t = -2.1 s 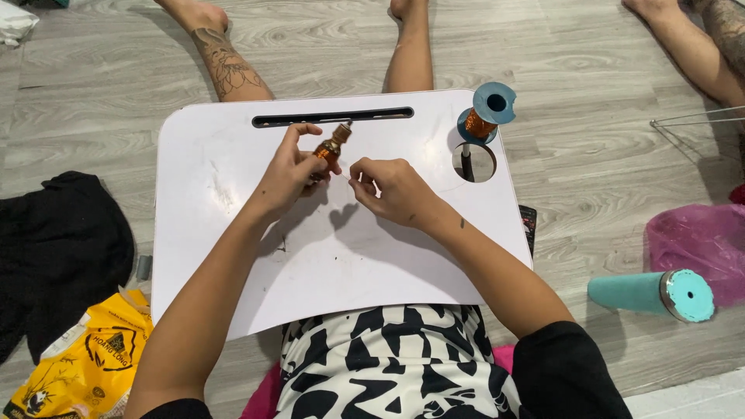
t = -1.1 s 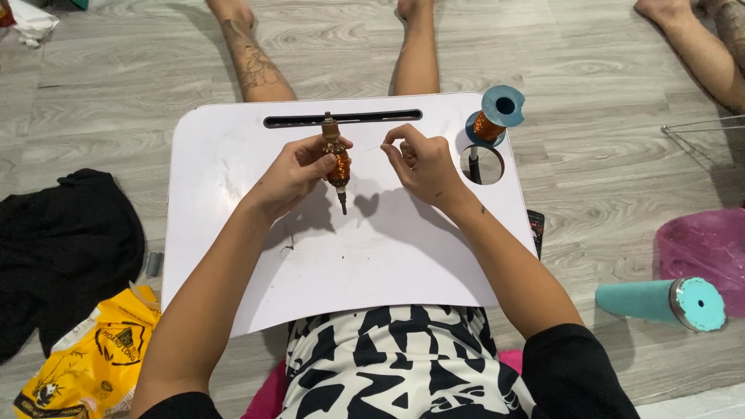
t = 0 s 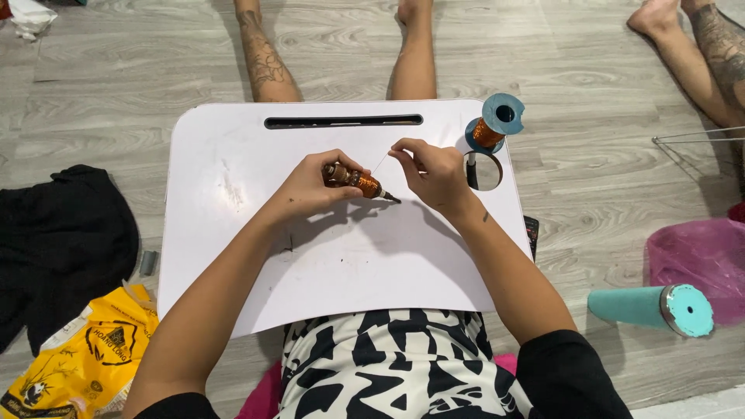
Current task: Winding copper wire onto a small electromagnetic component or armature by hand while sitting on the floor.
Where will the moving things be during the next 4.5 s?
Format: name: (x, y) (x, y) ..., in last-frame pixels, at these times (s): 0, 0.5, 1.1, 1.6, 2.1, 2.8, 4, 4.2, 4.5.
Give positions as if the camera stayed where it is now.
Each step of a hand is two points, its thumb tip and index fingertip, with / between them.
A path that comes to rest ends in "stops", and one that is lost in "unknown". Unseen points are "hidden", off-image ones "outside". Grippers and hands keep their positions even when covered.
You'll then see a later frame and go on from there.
copper-wound motor armature: (362, 184) (371, 185) (378, 192) (372, 171) (372, 182) (360, 163) (387, 198) (375, 177) (341, 135)
blue spool of copper wire: (492, 125) (492, 125) (492, 125) (492, 125) (492, 125) (486, 128) (466, 135) (463, 139) (448, 161)
left hand: (361, 197)/(360, 173) (364, 196)/(365, 179) (348, 189)/(362, 176) (358, 166)/(356, 148) (347, 174)/(362, 162) (340, 161)/(344, 146) (365, 185)/(373, 173) (362, 177)/(367, 158) (324, 148)/(323, 128)
right hand: (397, 145)/(393, 148) (398, 140)/(394, 143) (391, 153)/(390, 155) (378, 174)/(364, 169) (392, 156)/(384, 156) (375, 182)/(360, 181) (395, 147)/(383, 150) (380, 181)/(369, 168) (361, 185)/(355, 187)

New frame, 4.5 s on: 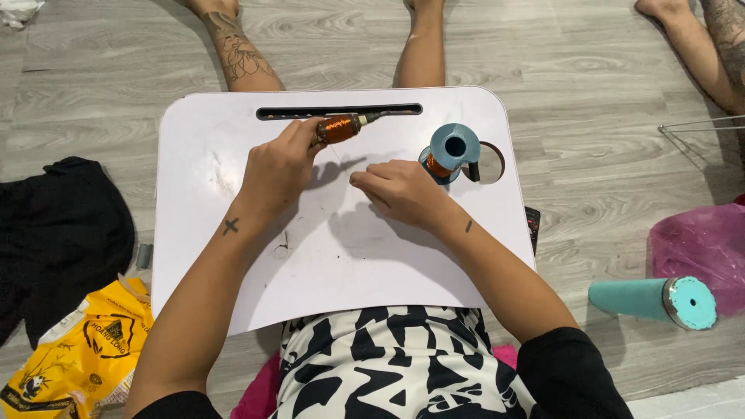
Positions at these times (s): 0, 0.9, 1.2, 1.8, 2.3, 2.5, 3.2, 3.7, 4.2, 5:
copper-wound motor armature: (338, 128) (379, 197) (363, 169) (359, 153) (360, 180) (358, 178) (356, 171) (365, 159) (338, 141) (331, 150)
blue spool of copper wire: (447, 155) (452, 154) (444, 155) (430, 157) stops
left hand: (320, 141)/(319, 120) (357, 186)/(366, 174) (351, 175)/(356, 147) (347, 168)/(342, 144) (346, 179)/(355, 164) (338, 165)/(353, 162) (325, 139)/(352, 153) (357, 161)/(376, 162) (341, 152)/(349, 127) (351, 154)/(350, 160)
right hand: (358, 179)/(352, 181) (386, 149)/(376, 157) (386, 170)/(383, 173) (371, 171)/(368, 167) (373, 163)/(363, 157) (376, 160)/(361, 158) (353, 188)/(356, 155) (365, 176)/(370, 147) (371, 160)/(361, 142) (390, 156)/(395, 157)

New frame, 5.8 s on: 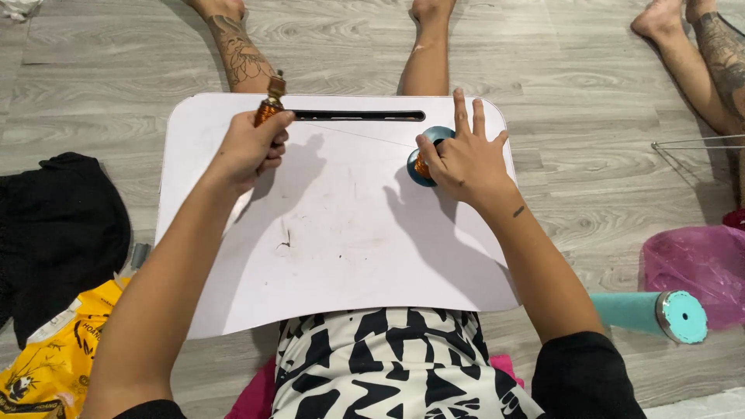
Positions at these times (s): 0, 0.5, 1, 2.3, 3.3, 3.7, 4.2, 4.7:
copper-wound motor armature: (268, 114) hidden hidden (366, 218) (363, 216) (338, 160) (363, 225) (337, 165)
blue spool of copper wire: (431, 157) (464, 136) (465, 124) (473, 126) stops
left hand: (291, 114)/(282, 128) outside (44, 97)/(17, 123) (366, 223)/(361, 195) (354, 212)/(355, 187) (326, 156)/(322, 133) (356, 220)/(360, 191) (323, 163)/(322, 134)
right hand: (421, 139)/(438, 162) (462, 112)/(474, 140) (468, 108)/(473, 132) (381, 171)/(381, 170) (372, 178)/(374, 178) (368, 189)/(361, 187) (375, 173)/(375, 173) (370, 197)/(368, 193)

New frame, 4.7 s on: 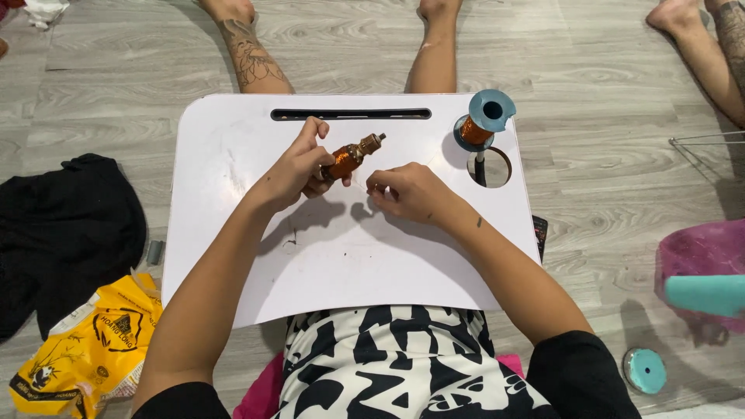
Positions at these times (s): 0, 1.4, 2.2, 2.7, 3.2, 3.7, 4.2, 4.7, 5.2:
copper-wound motor armature: (345, 161) (355, 174) (368, 218) (346, 158) (363, 219) (354, 180) (337, 152) (340, 152) (282, 115)
blue spool of copper wire: (482, 121) (476, 131) (457, 154) (453, 158) (444, 162) (435, 167) (434, 169) (427, 172) (431, 161)
left hand: (331, 158)/(330, 130) (345, 169)/(333, 143) (359, 213)/(361, 185) (356, 163)/(353, 179) (358, 217)/(359, 185) (357, 179)/(354, 169) (357, 165)/(353, 156) (356, 166)/(352, 160) (302, 123)/(293, 133)
right hand: (378, 193)/(376, 189) (373, 187)/(370, 184) (375, 176)/(373, 174) (375, 187)/(371, 183) (373, 184)/(374, 182) (369, 192)/(363, 187) (369, 200)/(357, 174) (426, 150)/(441, 182) (425, 138)/(446, 175)

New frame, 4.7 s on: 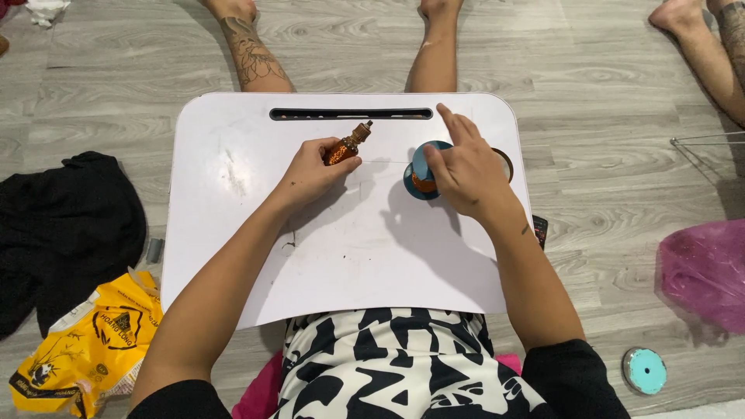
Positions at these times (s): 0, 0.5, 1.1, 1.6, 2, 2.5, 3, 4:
copper-wound motor armature: (341, 151) (284, 113) (110, 101) (203, 94) (334, 150) (350, 165) (372, 203) (368, 211)
blue spool of copper wire: (428, 171) (432, 160) (469, 133) (467, 129) (476, 128) stops
left hand: (357, 165)/(353, 159) (304, 122)/(295, 132) (117, 90)/(116, 95) (226, 91)/(221, 94) (348, 165)/(351, 153) (361, 179)/(371, 151) (368, 201)/(369, 170) (356, 211)/(363, 178)
right hand: (427, 150)/(442, 181) (426, 137)/(447, 175) (466, 110)/(478, 144) (467, 103)/(476, 111) (365, 183)/(364, 163) (371, 174)/(375, 171) (385, 165)/(383, 163) (382, 164)/(379, 164)

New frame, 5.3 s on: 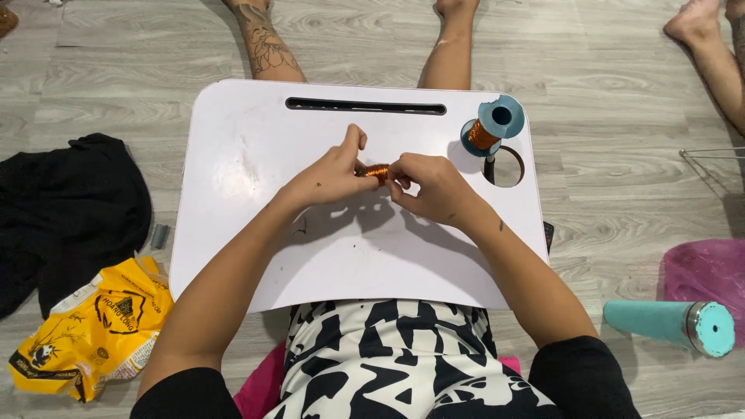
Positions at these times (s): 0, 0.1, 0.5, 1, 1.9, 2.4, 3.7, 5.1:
copper-wound motor armature: (372, 173) (371, 162) (372, 157) (385, 200) (381, 186) (379, 186) (360, 139) (365, 144)
blue spool of copper wire: (490, 127) (490, 127) (490, 131) (479, 140) (470, 153) (461, 155) (448, 160) (448, 160)
left hand: (386, 180)/(363, 152) (376, 168)/(354, 138) (364, 170)/(354, 132) (379, 210)/(381, 174) (374, 196)/(370, 155) (378, 198)/(375, 163) (368, 131)/(373, 140) (375, 142)/(378, 127)
right hand: (391, 184)/(392, 181) (389, 185)/(389, 179) (393, 176)/(394, 174) (399, 166)/(398, 168) (393, 180)/(391, 172) (389, 179)/(391, 177) (385, 183)/(377, 145) (384, 189)/(378, 143)

